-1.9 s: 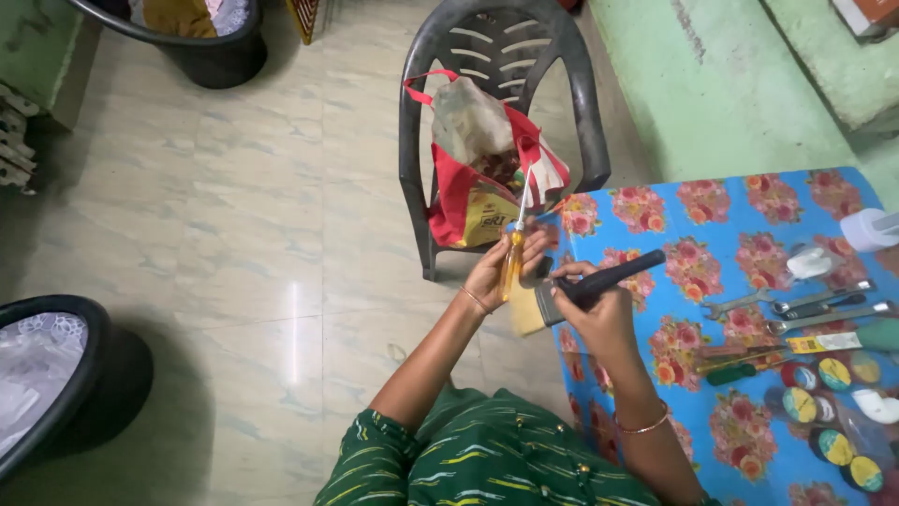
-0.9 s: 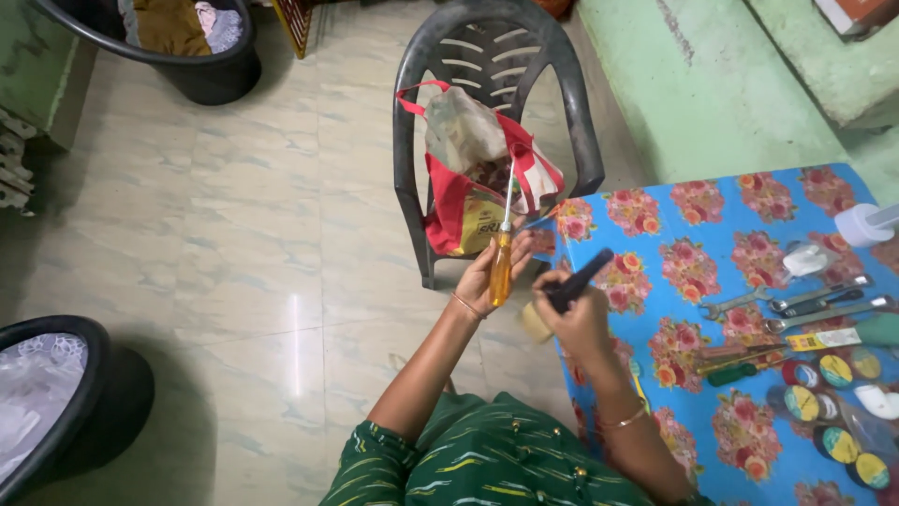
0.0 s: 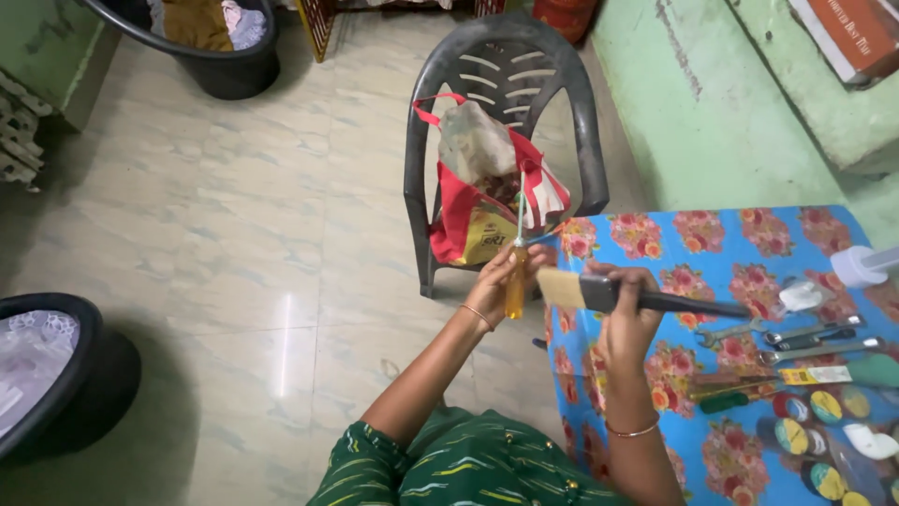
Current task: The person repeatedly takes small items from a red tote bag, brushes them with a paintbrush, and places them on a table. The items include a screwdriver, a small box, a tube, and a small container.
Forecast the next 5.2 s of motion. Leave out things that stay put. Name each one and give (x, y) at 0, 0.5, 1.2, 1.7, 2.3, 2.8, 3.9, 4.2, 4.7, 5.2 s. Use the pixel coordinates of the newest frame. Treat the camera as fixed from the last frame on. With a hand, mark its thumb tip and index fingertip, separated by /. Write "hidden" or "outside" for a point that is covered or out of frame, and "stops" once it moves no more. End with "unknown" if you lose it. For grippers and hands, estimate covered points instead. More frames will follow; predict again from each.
black-handled paintbrush: (632, 297) (599, 297) (583, 296) (566, 305) (596, 274) (632, 284) (595, 290) (579, 313) (678, 454) (639, 464)
yellow-handled screwdriver: (520, 247) (507, 240) (510, 247) (502, 256) (521, 288) (516, 283) (506, 256) (516, 254) (613, 333) (682, 410)
left hand: (513, 257)/(525, 238) (498, 246)/(509, 233) (506, 256)/(510, 234) (495, 258)/(500, 243) (520, 307)/(512, 259) (509, 293)/(501, 249) (493, 266)/(515, 264) (503, 263)/(527, 260) (593, 348)/(596, 337) (658, 418)/(651, 399)
right hand: (631, 272)/(619, 278) (568, 285)/(584, 274) (552, 282)/(561, 272) (538, 306)/(541, 294) (569, 273)/(573, 253) (604, 274)/(616, 260) (564, 281)/(575, 264) (552, 308)/(561, 291) (691, 426)/(671, 431) (634, 435)/(636, 421)

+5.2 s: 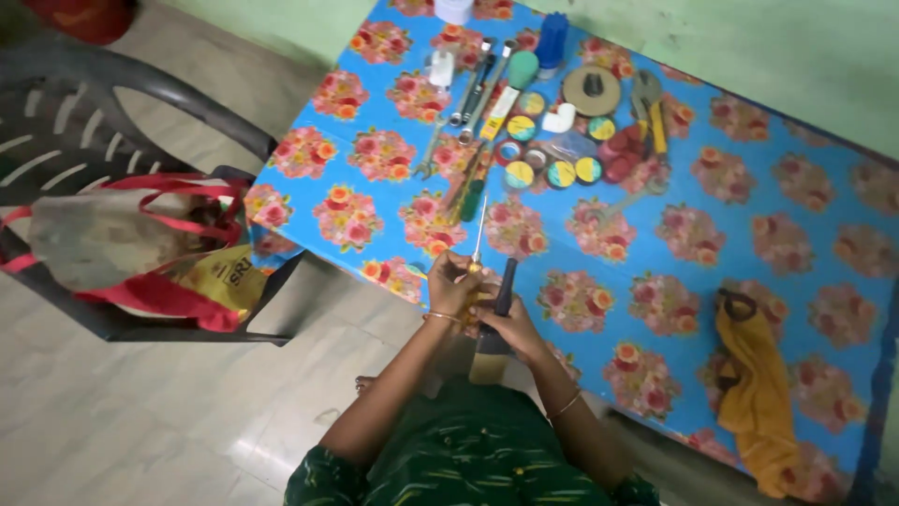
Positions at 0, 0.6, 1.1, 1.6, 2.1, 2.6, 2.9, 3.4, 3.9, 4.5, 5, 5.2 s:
black-handled paintbrush: (499, 318) (592, 274) (588, 223) (525, 245) (418, 261) (283, 249) (168, 239) (265, 234) (276, 284) (225, 270) (131, 245) (121, 220)
yellow-handled screwdriver: (476, 261) (602, 228) (605, 185) (621, 185) (621, 185) hidden hidden hidden hidden hidden hidden hidden
red and yellow tote bag: (148, 253) (148, 253) (148, 253) (148, 253) (148, 253) (148, 253) (81, 249) (212, 244) (249, 260) (161, 233) stops
brown sandpaper piece with printed back: hidden hidden hidden hidden hidden hidden hidden (237, 281) (251, 288) (84, 254) (119, 282) (102, 300)
left hand: (482, 271)/(465, 265) (492, 290)/(497, 287) (488, 292)/(494, 289) (456, 299)/(451, 297) (349, 330)/(342, 313) (260, 367)/(235, 356) (195, 322)/(172, 300) (232, 341)/(242, 336) (235, 328)/(247, 329) (114, 259)/(150, 249) (159, 290)/(169, 270) (137, 301)/(149, 283)
right hand: (476, 306)/(472, 291) (585, 242)/(585, 242) (579, 201)/(585, 202) (523, 219)/(511, 222) (418, 228)/(399, 247) (271, 241)/(275, 237) (159, 244)/(150, 232) (254, 238)/(267, 236) (280, 286)/(286, 285) (167, 276)/(144, 265) (121, 235)/(117, 228) (96, 223)/(96, 215)

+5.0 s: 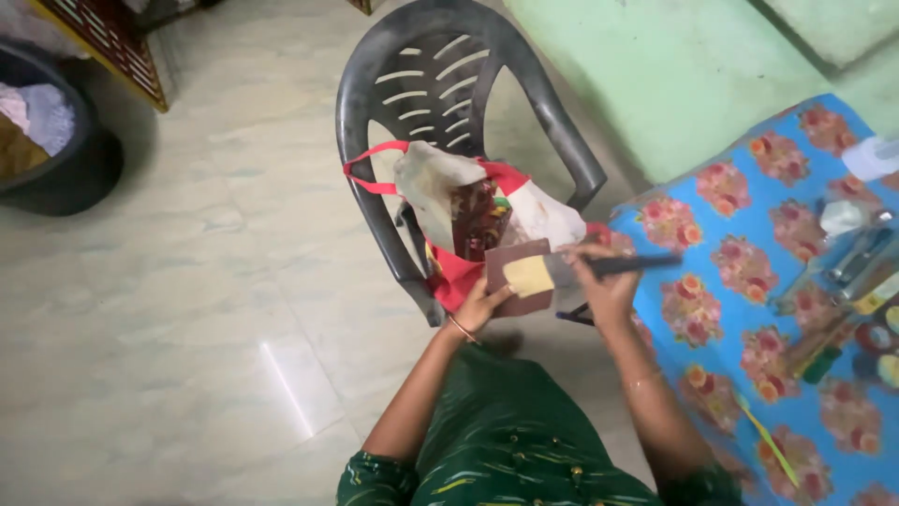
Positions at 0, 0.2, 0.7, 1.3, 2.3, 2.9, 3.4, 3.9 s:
black-handled paintbrush: (587, 267) (617, 252) (587, 350) (634, 341) (640, 317) (579, 345) (594, 384) (691, 314)
brown sandpaper piece with printed back: (518, 277) (500, 286) (549, 292) (552, 334) (531, 339) (520, 328) (513, 325) (530, 340)
left hand: (512, 287)/(515, 269) (495, 289)/(496, 272) (535, 317)/(529, 296) (544, 329)/(536, 309) (533, 345)/(511, 311) (521, 336)/(505, 305) (492, 319)/(510, 298) (504, 333)/(515, 306)
right hand: (582, 254)/(585, 247) (587, 240)/(595, 234) (575, 339)/(580, 328) (625, 358)/(615, 350) (625, 315)/(617, 320) (563, 358)/(563, 357) (591, 392)/(590, 395) (667, 317)/(664, 313)

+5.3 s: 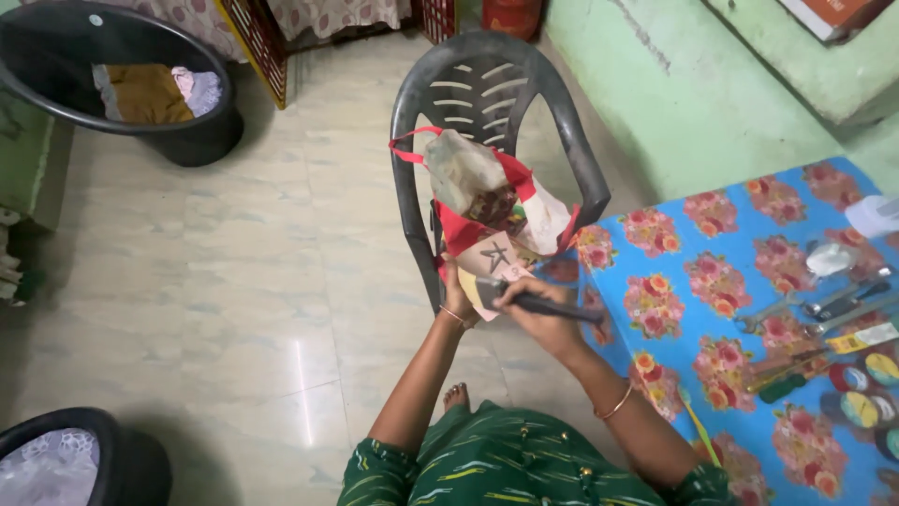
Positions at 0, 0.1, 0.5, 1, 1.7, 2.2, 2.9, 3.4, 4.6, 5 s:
black-handled paintbrush: (528, 302) (548, 273) (552, 281) (550, 293) (571, 286) (554, 305) (532, 269) (519, 283) (802, 450) (845, 463)
brown sandpaper piece with printed back: (493, 273) (494, 279) (495, 275) (492, 271) (495, 278) (495, 281) (495, 277) (493, 265) (770, 383) (872, 438)
left hand: (439, 255)/(499, 243) (441, 253)/(494, 244) (449, 252)/(497, 246) (440, 245)/(497, 239) (441, 257)/(497, 249) (454, 260)/(496, 254) (446, 250)/(502, 249) (445, 244)/(497, 246) (722, 346)/(748, 400) (686, 386)/(682, 382)
right hand: (514, 297)/(512, 294) (519, 287)/(528, 282) (529, 286)/(537, 278) (530, 293)/(539, 288) (551, 283)/(556, 276) (537, 304)/(545, 286) (523, 266)/(534, 256) (500, 286)/(516, 268) (793, 434)/(795, 432) (834, 460)/(849, 479)

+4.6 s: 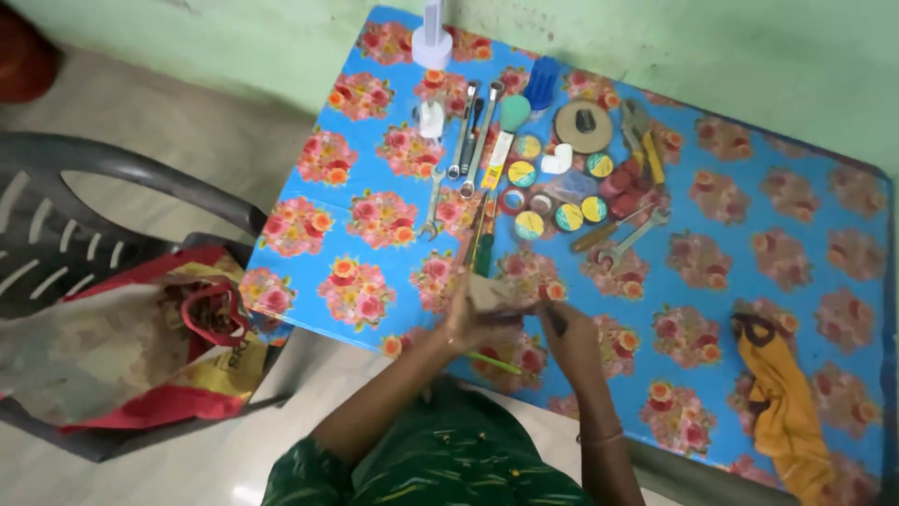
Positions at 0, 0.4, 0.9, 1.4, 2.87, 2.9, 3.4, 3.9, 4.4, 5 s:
black-handled paintbrush: (553, 318) (591, 267) hidden hidden (603, 231) (605, 234) (568, 219) (527, 203) (234, 312) (289, 338)
red and yellow tote bag: (133, 340) (133, 340) (133, 340) (133, 340) (133, 340) (133, 340) (133, 340) (133, 340) (205, 334) (249, 320)
brown sandpaper piece with printed back: (499, 297) (582, 261) (608, 277) (617, 273) (518, 53) (513, 57) (514, 65) (525, 57) stops
left hand: (464, 269)/(512, 290) (474, 314)/(472, 307) (361, 299)/(365, 299) (243, 293)/(243, 292) (514, 36)/(507, 28) (512, 42)/(506, 35) (541, 66)/(528, 34) (402, 234)/(398, 228) (307, 373)/(299, 359) (282, 330)/(269, 329)
right hand: (541, 313)/(542, 305) (584, 272)/(600, 274) (508, 266)/(529, 268) (575, 286)/(588, 272) (598, 225)/(597, 225) (602, 240)/(601, 239) unknown

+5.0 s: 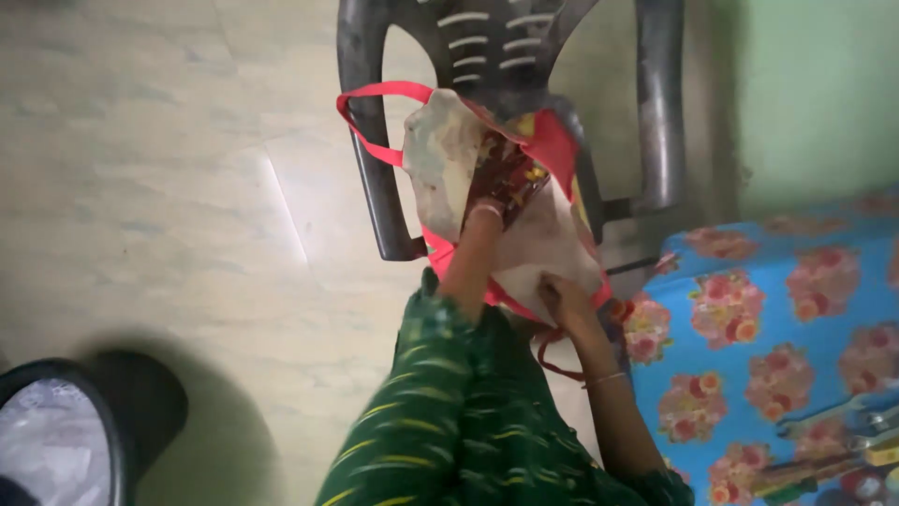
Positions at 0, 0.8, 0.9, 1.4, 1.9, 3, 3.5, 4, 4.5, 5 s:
black-handled paintbrush: (551, 298) (539, 300) (541, 295) (561, 305) (629, 347) outside outside outside outside outside
red and yellow tote bag: (506, 208) (480, 197) (477, 193) (472, 200) (479, 210) stops
slim grey tube-like tool with black tip: hidden hidden hidden (466, 193) (553, 280) (565, 469) outside outside outside (617, 486)
left hand: (507, 231)/(497, 216) (527, 219)/(525, 217) (517, 218)/(516, 218) (489, 208)/(493, 211) (573, 318)/(579, 322) outside/(574, 455) outside outside/(574, 505) outside/(612, 502) outside/(607, 479)
right hand: (539, 290)/(537, 285) (527, 301)/(529, 290) (531, 299)/(532, 287) (555, 314)/(550, 304) (601, 366)/(627, 358) outside outside outside outside outside

